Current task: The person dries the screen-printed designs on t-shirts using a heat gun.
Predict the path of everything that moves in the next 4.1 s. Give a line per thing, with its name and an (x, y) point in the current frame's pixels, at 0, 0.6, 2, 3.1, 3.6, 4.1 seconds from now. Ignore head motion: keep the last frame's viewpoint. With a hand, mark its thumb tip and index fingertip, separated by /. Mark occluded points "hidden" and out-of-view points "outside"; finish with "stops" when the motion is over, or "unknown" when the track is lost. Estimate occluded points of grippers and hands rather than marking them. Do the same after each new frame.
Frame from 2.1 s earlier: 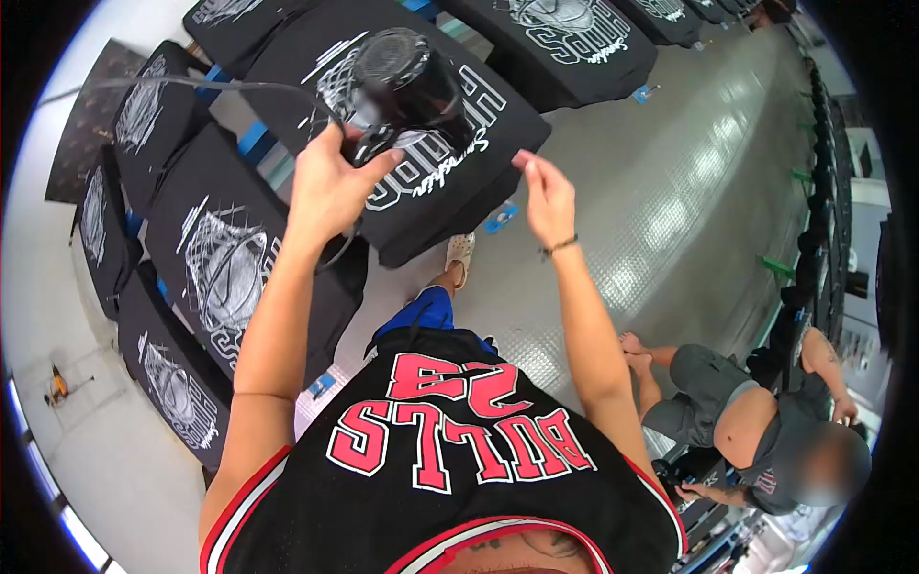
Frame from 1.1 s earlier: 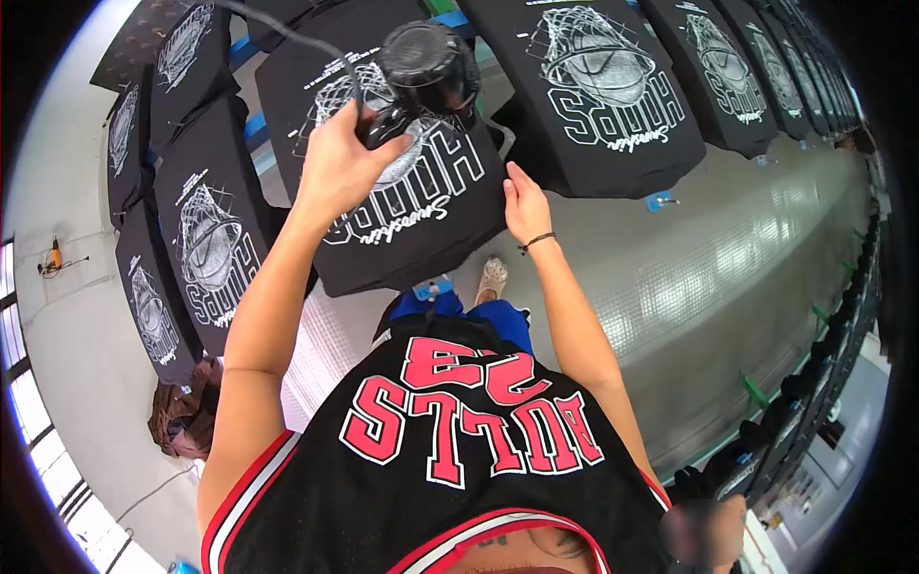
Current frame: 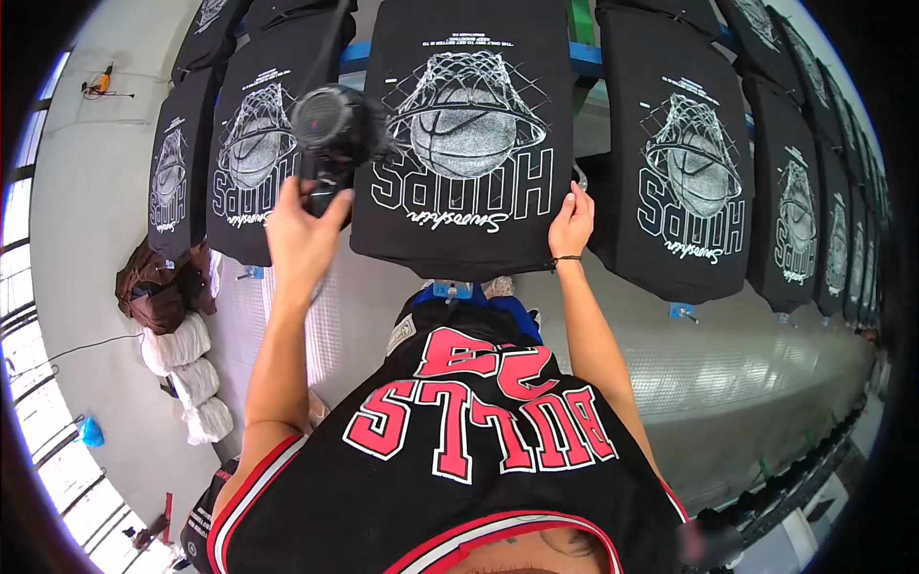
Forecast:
black corded heat gun: (336, 133) (361, 64) outside (394, 5) (312, 160) (493, 197)
left hand: (349, 191)/(318, 193) (361, 119)/(327, 117) (418, 20)/(381, 23) (390, 50)/(360, 53) (312, 217)/(289, 219) (459, 263)/(432, 238)
right hand: (571, 194)/(574, 181) (571, 197)/(574, 184) (570, 196)/(574, 185) (566, 197)/(574, 182) (566, 197)/(573, 180) (570, 229)/(575, 212)

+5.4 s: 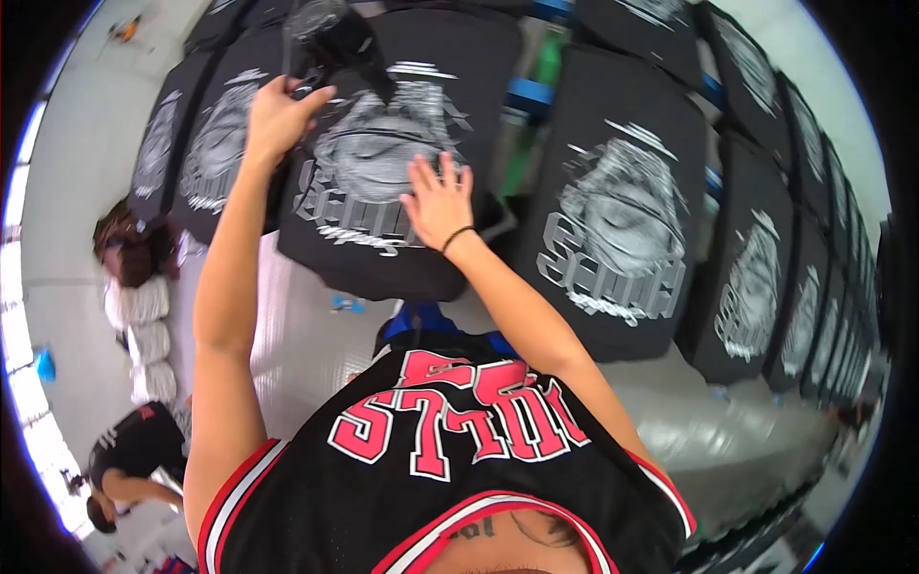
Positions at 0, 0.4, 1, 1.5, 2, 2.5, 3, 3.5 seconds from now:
black corded heat gun: (333, 40) (753, 251) (807, 314) (765, 357) (595, 292) (673, 330) (574, 484) (507, 559)
left hand: (331, 90)/(305, 94) (704, 329)/(703, 277) (756, 376)/(772, 325) (708, 393)/(727, 348) (556, 387)/(544, 338) (637, 395)/(615, 364) (543, 514)/(521, 475) (487, 559)/(467, 525)
right hand: (404, 197)/(413, 165) (709, 262)/(686, 244) (780, 339)/(759, 298) (743, 384)/(739, 356) (661, 341)/(655, 331) (667, 312)/(679, 300) (649, 227)/(666, 204) (648, 287)/(687, 276)

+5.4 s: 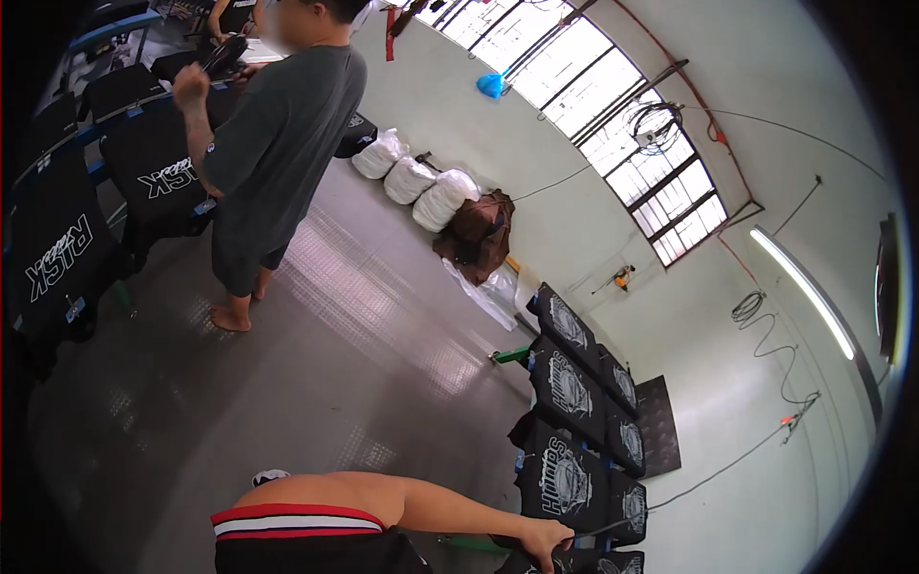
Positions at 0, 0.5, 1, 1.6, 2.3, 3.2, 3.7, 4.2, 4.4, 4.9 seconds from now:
black corded heat gun: (553, 564) (617, 550) (637, 513) (617, 552) (631, 513) (621, 542) (631, 508) outside (619, 564) (624, 495)
left hand: outside/(561, 552) (578, 558)/(584, 548) (621, 524)/(621, 517) (609, 547)/(606, 541) (623, 510)/(622, 501) (613, 540)/(614, 529) (620, 506)/(622, 495) (614, 569)/(615, 562) (611, 560)/(613, 550) (614, 498)/(613, 488)
right hand: outside/(615, 569) (609, 565)/(648, 540) (650, 541)/(680, 531) outside (672, 568)/(657, 553) outside outside outside outside outside

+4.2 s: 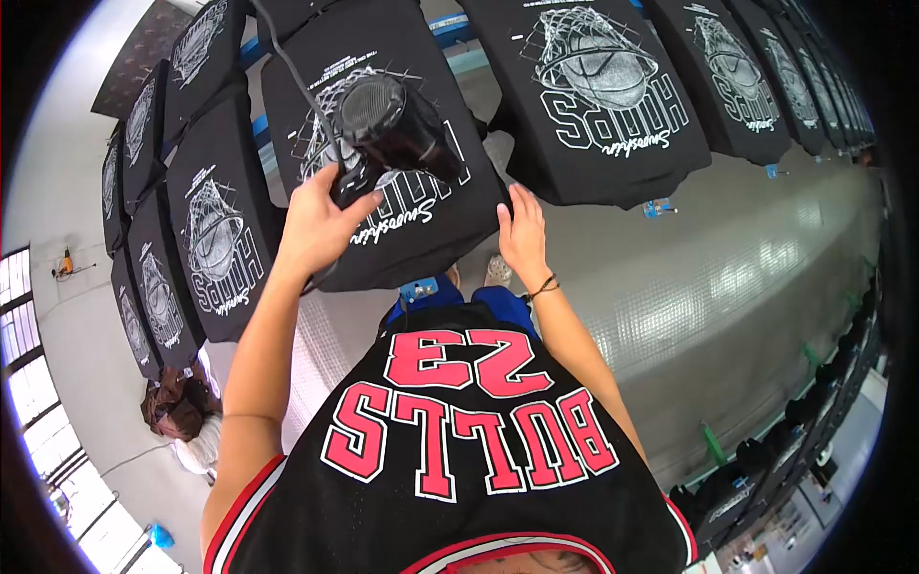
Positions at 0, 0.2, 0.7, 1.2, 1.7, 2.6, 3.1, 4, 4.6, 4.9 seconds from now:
black corded heat gun: (388, 131) (356, 182) (224, 241) (344, 104) (297, 215) (365, 127) (305, 127) (268, 71) (283, 23) (235, 61)
left hand: (374, 198)/(353, 187) (357, 248)/(331, 246) (246, 286)/(234, 283) (344, 167)/(325, 162) (312, 275)/(292, 281) (363, 193)/(340, 193) (321, 183)/(300, 193) (285, 111)/(267, 130) (299, 55)/(279, 77) (250, 91)/(235, 113)
right hand: (501, 207)/(513, 186) (479, 201)/(488, 177) (464, 178)/(479, 151) (476, 172)/(487, 152) (475, 183)/(486, 155) (500, 182)/(505, 160) (462, 137)/(468, 116) (461, 94)/(465, 94) stops

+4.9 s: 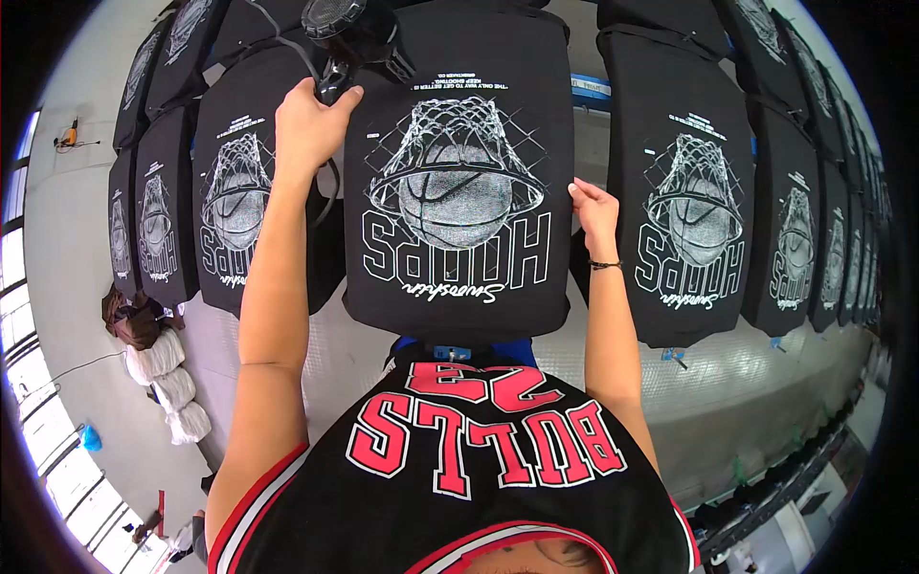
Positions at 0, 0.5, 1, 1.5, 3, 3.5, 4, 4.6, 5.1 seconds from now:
black corded heat gun: (353, 33) (367, 53) (300, 207) (462, 87) (404, 17) (649, 197) (777, 306) (717, 238) (807, 247)
left hand: (360, 90)/(327, 106) (372, 112)/(341, 122) (322, 273)/(299, 272) (451, 157)/(407, 158) (395, 73)/(365, 64) (633, 278)/(615, 245) (757, 352)/(748, 340) (709, 308)/(693, 297) (795, 290)/(790, 271)
right hand: (569, 184)/(570, 179) (569, 185)/(571, 177) (569, 191)/(572, 176) (570, 218)/(573, 205) (457, 235)/(476, 193) (728, 306)/(729, 303) (743, 297)/(748, 285) (750, 291)/(750, 278) (759, 297)/(759, 287)

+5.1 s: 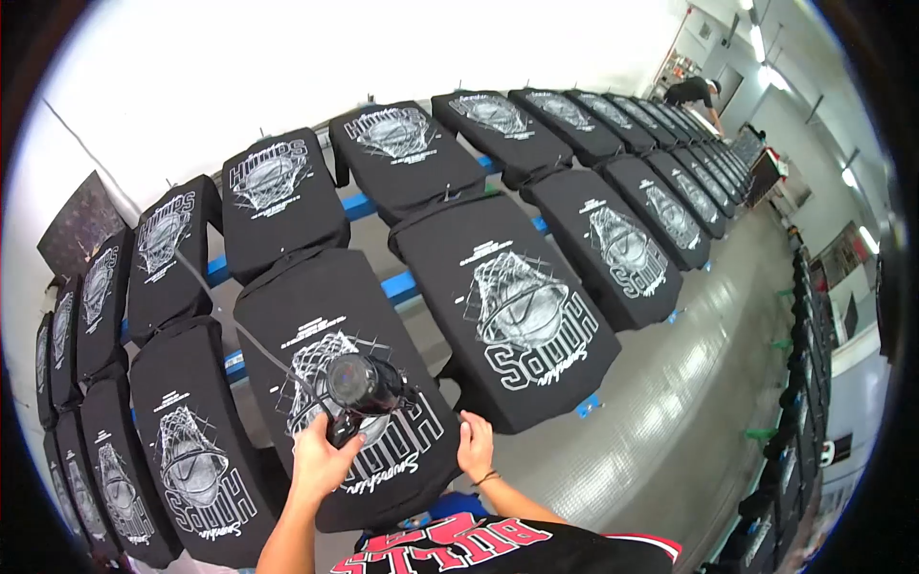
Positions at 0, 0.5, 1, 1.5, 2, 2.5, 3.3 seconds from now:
black corded heat gun: (363, 386) (300, 478) (308, 408) (299, 431) (269, 494) (387, 406) (258, 495)
left hand: (363, 438)/(341, 429) (324, 523)/(301, 530) (319, 463)/(298, 457) (311, 482)/(287, 475) (287, 539)/(264, 538) (395, 465)/(369, 456) (279, 540)/(258, 534)
right hand: (465, 424)/(464, 414) (437, 408)/(440, 388) (447, 376)/(443, 362) unknown

